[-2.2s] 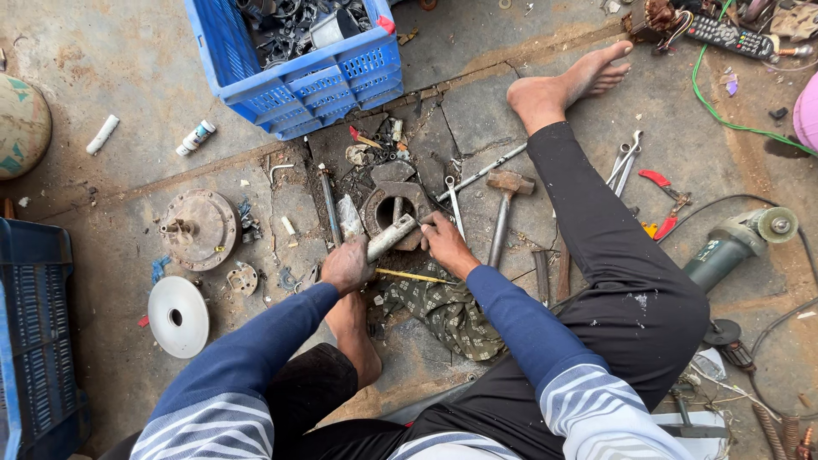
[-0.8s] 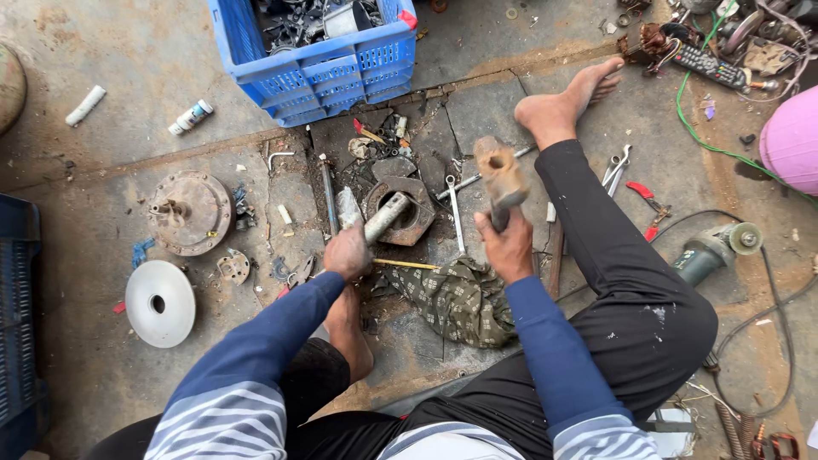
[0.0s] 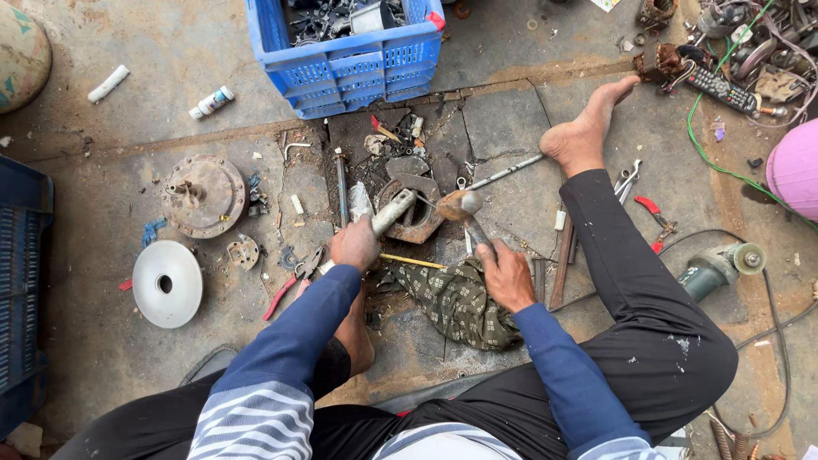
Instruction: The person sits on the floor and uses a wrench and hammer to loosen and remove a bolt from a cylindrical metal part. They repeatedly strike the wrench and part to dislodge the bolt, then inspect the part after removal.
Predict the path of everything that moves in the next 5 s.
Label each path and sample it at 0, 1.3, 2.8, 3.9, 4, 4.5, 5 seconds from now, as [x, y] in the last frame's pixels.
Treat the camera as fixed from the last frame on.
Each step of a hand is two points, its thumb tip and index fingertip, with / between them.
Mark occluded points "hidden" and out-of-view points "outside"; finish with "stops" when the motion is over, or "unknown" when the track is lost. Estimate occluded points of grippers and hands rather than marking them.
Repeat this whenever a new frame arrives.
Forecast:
silver cylindrical metal tube: [382, 221] [388, 218] [390, 216] [474, 214] [476, 214] [486, 215] [479, 219]
rusty hammer with metal handle: [470, 225] [470, 223] [501, 224] [532, 222] stops
left hand: [366, 239]/[365, 229] [399, 222]/[371, 226] [396, 220]/[375, 228] [477, 234]/[450, 210] [479, 233]/[454, 209] [497, 228]/[482, 211] [488, 232]/[473, 214]
right hand: [481, 243]/[484, 250] [479, 244]/[484, 250] [498, 249]/[505, 249] [529, 219]/[525, 193] [529, 221]/[525, 193] [521, 234]/[508, 206] [515, 239]/[495, 211]

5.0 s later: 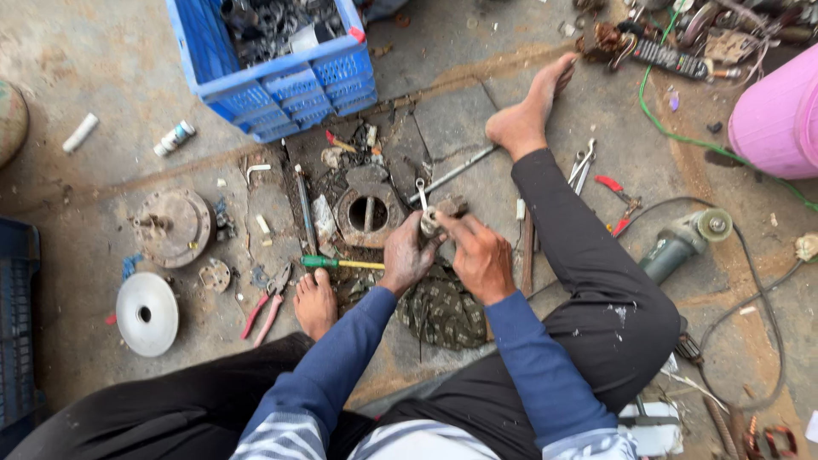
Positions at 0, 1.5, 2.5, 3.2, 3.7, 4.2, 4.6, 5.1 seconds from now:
silver cylindrical metal tube: [431, 224] [425, 218] [432, 227] [429, 214] [425, 219] [408, 240] [405, 249] [403, 249]
dark L-shaped Allen wrench: hidden hidden [367, 201] [383, 153] [376, 160] [362, 151] [366, 171] [363, 171]
left hand: [445, 235]/[430, 219] [451, 213]/[432, 214] [426, 179]/[405, 184] [355, 149]/[416, 125] [346, 155]/[419, 140] [343, 146]/[384, 169] [351, 161]/[379, 191] [349, 163]/[376, 193]
right hand: [464, 239]/[438, 214] [436, 240]/[429, 213] [430, 274]/[439, 229] [458, 246]/[425, 244] [448, 253]/[423, 250] [439, 255]/[415, 277] [432, 250]/[409, 270] [429, 249]/[407, 273]

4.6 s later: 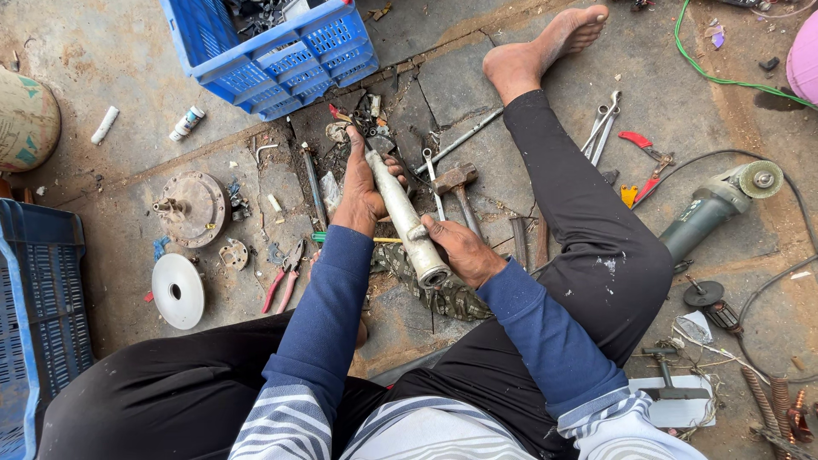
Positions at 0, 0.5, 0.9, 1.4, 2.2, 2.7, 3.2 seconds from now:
silver cylindrical metal tube: [405, 217] [404, 217] [395, 211] [392, 200] [395, 205] [403, 190] [405, 188]
dark L-shaped Allen wrench: [362, 138] [359, 139] [344, 128] [343, 129] [348, 144] [353, 119] [350, 122]
left hand: [345, 130]/[378, 158] [344, 132]/[376, 160] [327, 131]/[370, 146] [330, 142]/[372, 140] [316, 133]/[390, 132] [371, 137]/[371, 95] [357, 119]/[372, 103]
right hand: [430, 216]/[410, 238] [427, 216]/[410, 241] [421, 226]/[407, 237] [420, 230]/[417, 219] [415, 242]/[407, 238] [416, 225]/[411, 217] [410, 227]/[420, 200]

